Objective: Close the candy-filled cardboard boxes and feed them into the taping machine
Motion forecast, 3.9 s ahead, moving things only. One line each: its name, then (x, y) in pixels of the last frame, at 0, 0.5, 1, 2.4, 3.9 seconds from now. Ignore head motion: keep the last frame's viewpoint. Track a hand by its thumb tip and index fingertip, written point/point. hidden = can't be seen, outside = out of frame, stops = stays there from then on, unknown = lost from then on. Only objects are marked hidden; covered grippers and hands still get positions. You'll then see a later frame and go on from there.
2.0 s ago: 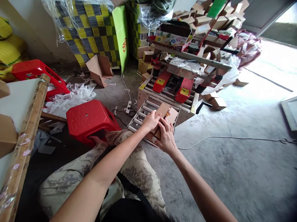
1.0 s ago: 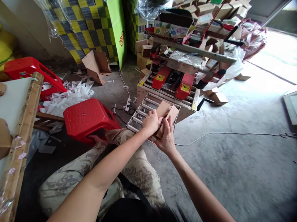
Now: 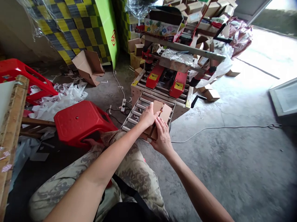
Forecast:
left hand: (160, 112)/(153, 103) (159, 115)/(153, 104) (155, 109)/(153, 104) (155, 109)/(152, 105) (150, 109)/(152, 105)
right hand: (149, 137)/(157, 120) (148, 137)/(155, 123) (148, 137)/(154, 122) (148, 135)/(150, 123) (148, 134)/(150, 122)

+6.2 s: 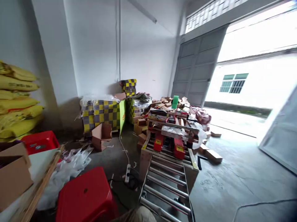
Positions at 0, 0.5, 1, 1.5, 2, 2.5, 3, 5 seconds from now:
brown cardboard candy box: hidden (131, 183) (175, 182) (170, 187) (174, 189) (176, 183) (169, 144) hidden
brown cardboard candy box: (13, 176) (13, 176) (13, 176) (13, 176) (13, 176) (13, 176) (13, 176) (178, 191)

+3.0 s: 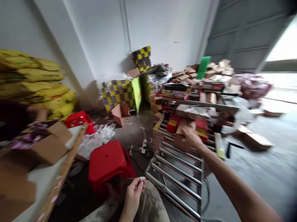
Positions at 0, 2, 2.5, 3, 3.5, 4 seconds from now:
brown cardboard candy box: (14, 191) (191, 184) (185, 180) (185, 183) (184, 186) (181, 187)
left hand: (146, 183)/(148, 181) (167, 176)/(160, 160) (199, 191)/(198, 170) (190, 175)/(194, 175) (188, 186)/(187, 171) (175, 157)/(174, 152)
right hand: (183, 140)/(181, 132) (218, 184)/(214, 188) (196, 178)/(194, 175) (190, 168)/(189, 170) (187, 163)/(189, 159) (184, 163)/(185, 156)

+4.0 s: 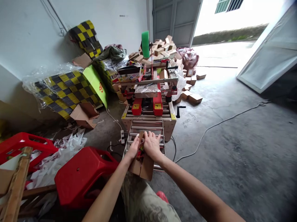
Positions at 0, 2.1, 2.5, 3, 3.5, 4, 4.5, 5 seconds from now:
brown cardboard candy box: hidden hidden outside (141, 149) (140, 149) stops
right hand: (145, 137)/(145, 131) outside (64, 213)/outside (157, 141)/(155, 140) (151, 147)/(155, 145) (152, 155)/(150, 150) (145, 147)/(139, 139) (143, 140)/(140, 136)

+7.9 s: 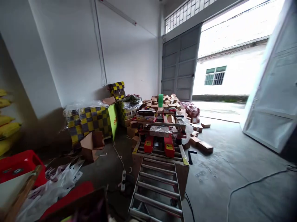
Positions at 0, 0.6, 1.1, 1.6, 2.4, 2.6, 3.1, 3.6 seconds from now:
brown cardboard candy box: hidden (166, 186) (163, 187) (162, 188) (163, 189) stops

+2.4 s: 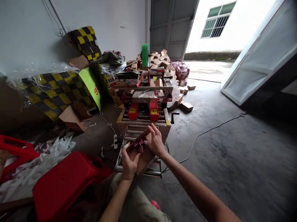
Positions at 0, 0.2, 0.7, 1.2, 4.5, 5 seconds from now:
brown cardboard candy box: hidden hidden hidden hidden (128, 154) (131, 160)
left hand: (139, 153)/(129, 145) (138, 153)/(135, 151) (138, 152)/(138, 145) (140, 155)/(141, 147) (143, 159)/(141, 159) (131, 164)/(137, 165)
right hand: (149, 140)/(147, 128) (148, 142)/(146, 137) (145, 153)/(142, 150) (146, 146)/(147, 139) (142, 156)/(142, 153) (144, 160)/(140, 160)

